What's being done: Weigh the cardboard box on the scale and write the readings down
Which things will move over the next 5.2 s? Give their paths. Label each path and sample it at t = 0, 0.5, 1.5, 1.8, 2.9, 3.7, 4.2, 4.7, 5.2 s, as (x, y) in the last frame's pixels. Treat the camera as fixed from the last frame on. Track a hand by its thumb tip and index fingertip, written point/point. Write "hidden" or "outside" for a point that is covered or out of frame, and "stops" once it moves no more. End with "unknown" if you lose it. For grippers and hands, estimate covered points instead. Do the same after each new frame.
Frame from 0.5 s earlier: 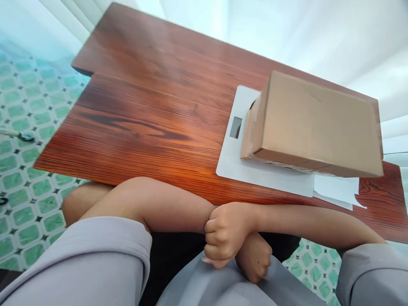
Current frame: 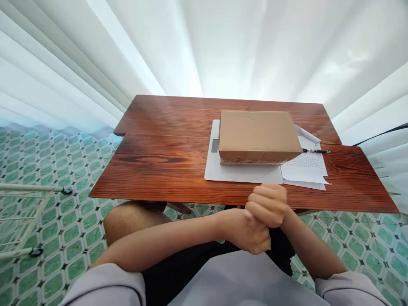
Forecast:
brown cardboard box: (258, 137) (258, 137) (257, 137) (247, 131) (152, 140) (150, 144) stops
right hand: (240, 213)/(254, 217) (310, 165)/(321, 154) (293, 154)/(291, 141) (281, 148)/(282, 132) (173, 153)/(184, 131) (168, 171)/(182, 143) (193, 175)/(185, 160) (268, 183)/(261, 181) (324, 156)/(321, 148)

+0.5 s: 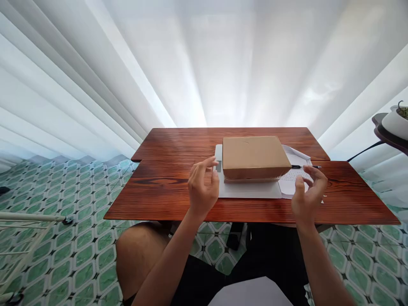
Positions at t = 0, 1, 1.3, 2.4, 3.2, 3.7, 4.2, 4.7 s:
brown cardboard box: (254, 157) (254, 156) (245, 152) (168, 163) (165, 167) stops
left hand: (214, 172)/(218, 161) (227, 174)/(220, 157) (216, 170)/(208, 153) (126, 166)/(129, 164) (138, 169)/(128, 172) (140, 166)/(141, 154) (255, 207)/(261, 197) (297, 218)/(299, 212)
right hand: (299, 177)/(307, 167) (284, 168)/(282, 158) (273, 164)/(273, 151) (186, 172)/(195, 154) (180, 189)/(192, 165) (202, 191)/(196, 178) (267, 196)/(261, 194) (316, 170)/(312, 163)

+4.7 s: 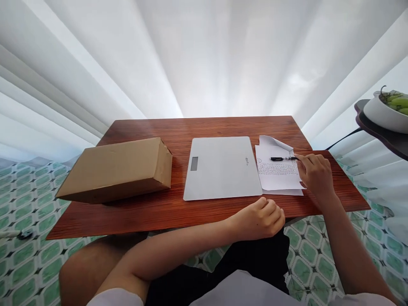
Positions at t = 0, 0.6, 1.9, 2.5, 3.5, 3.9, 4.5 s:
black pen: (285, 159) (287, 160) (319, 169) (316, 170) (317, 169) (317, 169) (323, 174)
left hand: (276, 218)/(279, 210) (299, 213)/(305, 203) (293, 210)/(301, 198) stops
right hand: (298, 162)/(294, 156) (295, 162)/(295, 158) (290, 165)/(298, 174) (290, 165)/(296, 174) (291, 165)/(296, 175) (292, 166)/(297, 175) (301, 157)/(301, 161)

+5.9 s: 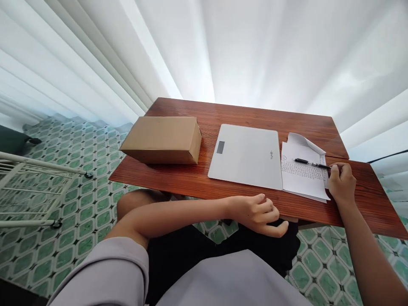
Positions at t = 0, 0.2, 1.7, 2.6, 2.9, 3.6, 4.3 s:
brown cardboard box: (163, 140) (163, 140) (163, 140) (193, 141) (191, 141) (191, 134) (228, 128)
left hand: (276, 222)/(285, 223) (250, 201)/(259, 203) (117, 141)/(114, 126) (132, 142)/(129, 132) (131, 142)/(129, 132) (128, 139)/(133, 127) (182, 130)/(190, 116)
right hand: (335, 167)/(333, 168) (335, 167)/(334, 170) (255, 143)/(253, 140) (180, 148)/(186, 137) (180, 147)/(185, 137) (193, 142)/(197, 135) (259, 139)/(255, 135)

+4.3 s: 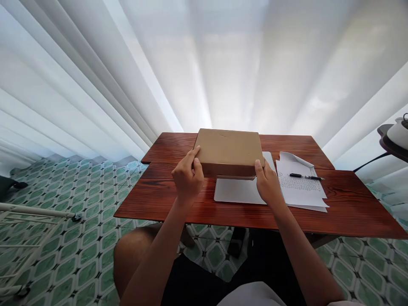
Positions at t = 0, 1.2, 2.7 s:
brown cardboard box: (228, 153) (259, 163) (258, 164)
left hand: (195, 160)/(199, 147) (233, 165)/(233, 157) (264, 226)/(274, 224)
right hand: (257, 160)/(253, 157) (289, 169)/(280, 172) (296, 181)/(291, 176)

